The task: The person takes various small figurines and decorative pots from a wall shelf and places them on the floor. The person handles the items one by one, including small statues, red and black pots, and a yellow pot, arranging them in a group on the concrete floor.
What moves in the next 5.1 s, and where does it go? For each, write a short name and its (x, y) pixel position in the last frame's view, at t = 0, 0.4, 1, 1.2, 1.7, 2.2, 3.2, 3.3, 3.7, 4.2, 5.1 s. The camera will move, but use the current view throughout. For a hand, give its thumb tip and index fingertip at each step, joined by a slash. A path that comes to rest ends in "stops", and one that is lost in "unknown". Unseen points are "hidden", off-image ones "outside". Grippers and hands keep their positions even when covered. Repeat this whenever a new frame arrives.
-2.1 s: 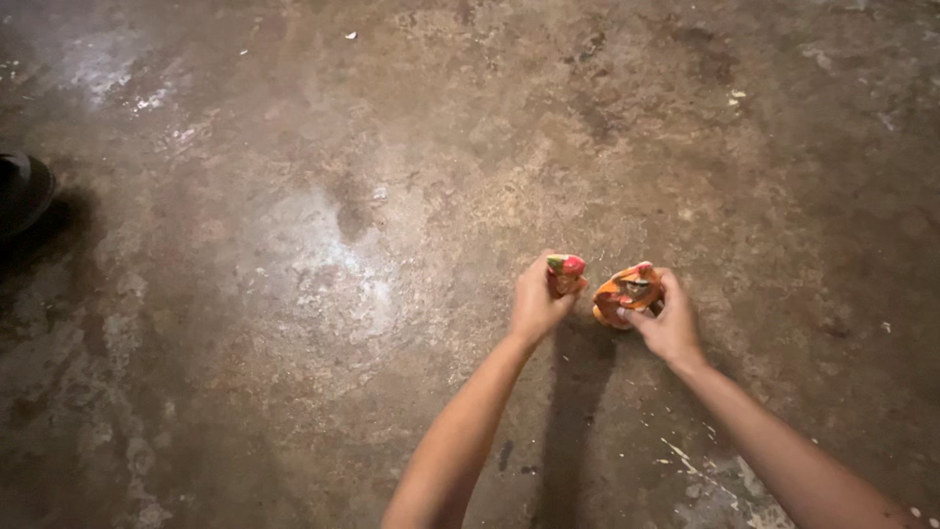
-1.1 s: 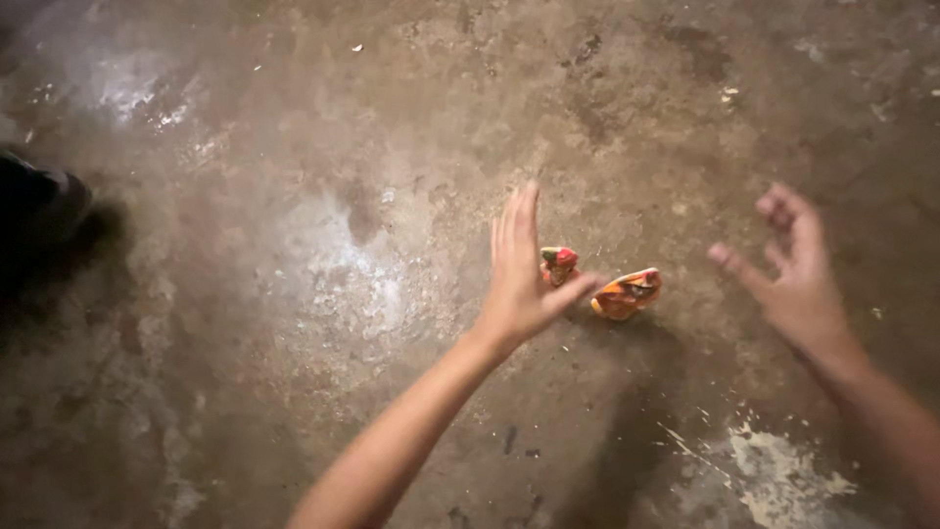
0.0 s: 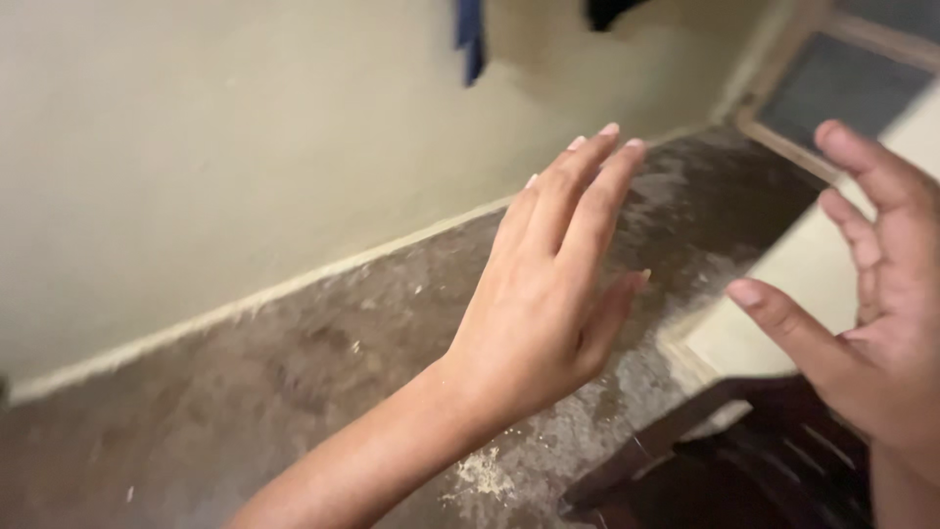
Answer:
red-coated figurine with bright green turban: hidden hidden hidden hidden hidden hidden hidden hidden hidden (685, 171) outside
left hand: (628, 280)/(627, 146) outside unknown

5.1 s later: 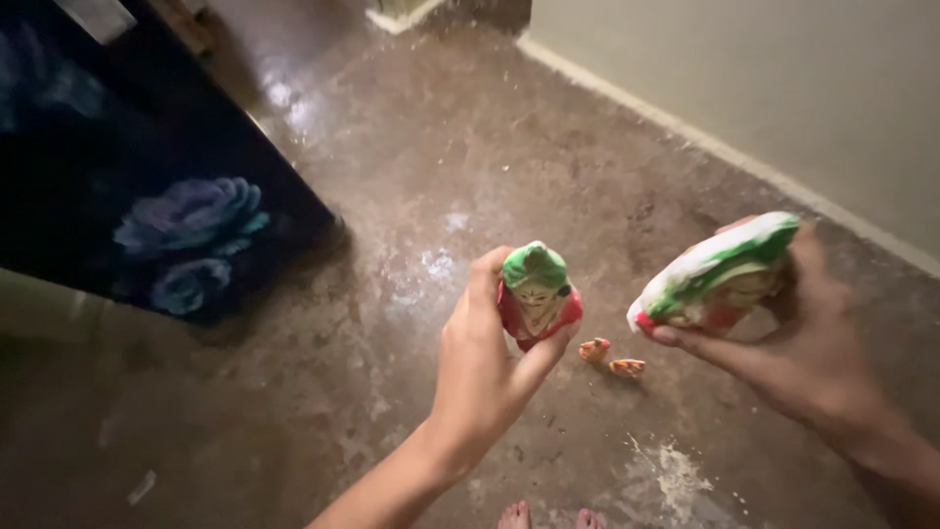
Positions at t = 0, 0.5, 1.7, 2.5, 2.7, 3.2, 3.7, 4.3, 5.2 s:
red-coated figurine with bright green turban: (538, 294) (525, 320) (516, 337) stops
woman figurine with green veil and red dress: (715, 279) (576, 312) (547, 342) (540, 346) stops
left hand: (571, 320)/(518, 252) (540, 330)/(515, 305) (525, 342)/(508, 329) (549, 338)/(528, 310) (606, 330)/(598, 301) unknown
right hand: (669, 335)/(726, 249) (553, 328)/(580, 299) (538, 349)/(558, 332) (578, 334)/(605, 312) (653, 324)/(695, 310) unknown

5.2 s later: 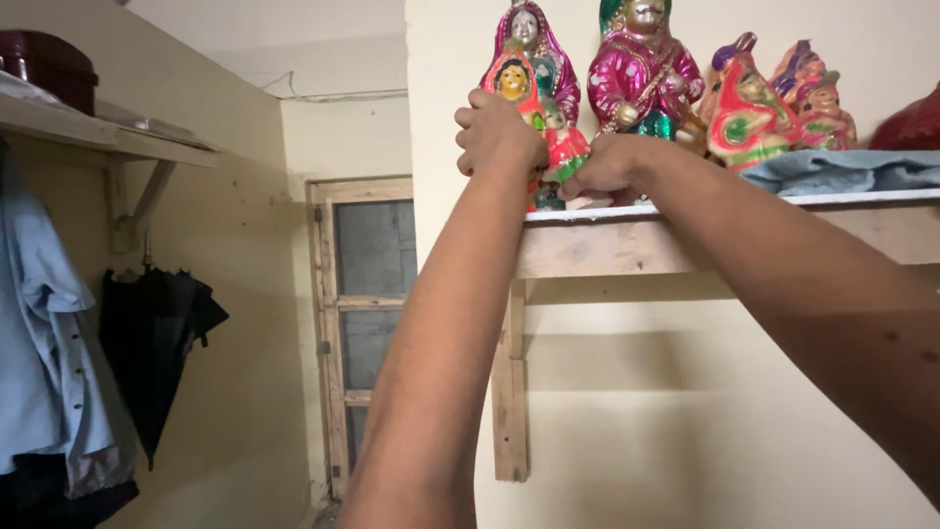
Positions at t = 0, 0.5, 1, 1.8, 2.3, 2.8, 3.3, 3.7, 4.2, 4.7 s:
woman figurine in orange and lime sari: (513, 110) (499, 52) outside hidden hidden hidden hidden hidden hidden hidden
red-coated figurine with pale green turban: (562, 150) (625, 84) (544, 373) hidden hidden hidden hidden hidden hidden hidden
left hand: (547, 153)/(472, 107) (529, 74)/(448, 26) outside unknown
right hand: (564, 194)/(589, 196) (588, 127)/(661, 73) unknown

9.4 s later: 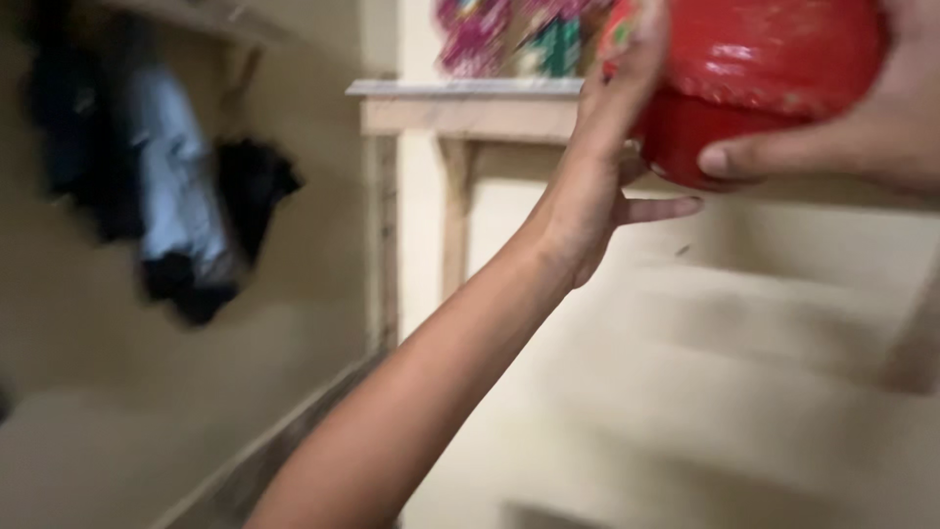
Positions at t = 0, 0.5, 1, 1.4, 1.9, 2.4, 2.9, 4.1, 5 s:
red domed clay pot: (756, 81) outside hidden hidden hidden hidden hidden hidden hidden
right hand: (723, 171)/(746, 7) outside unknown

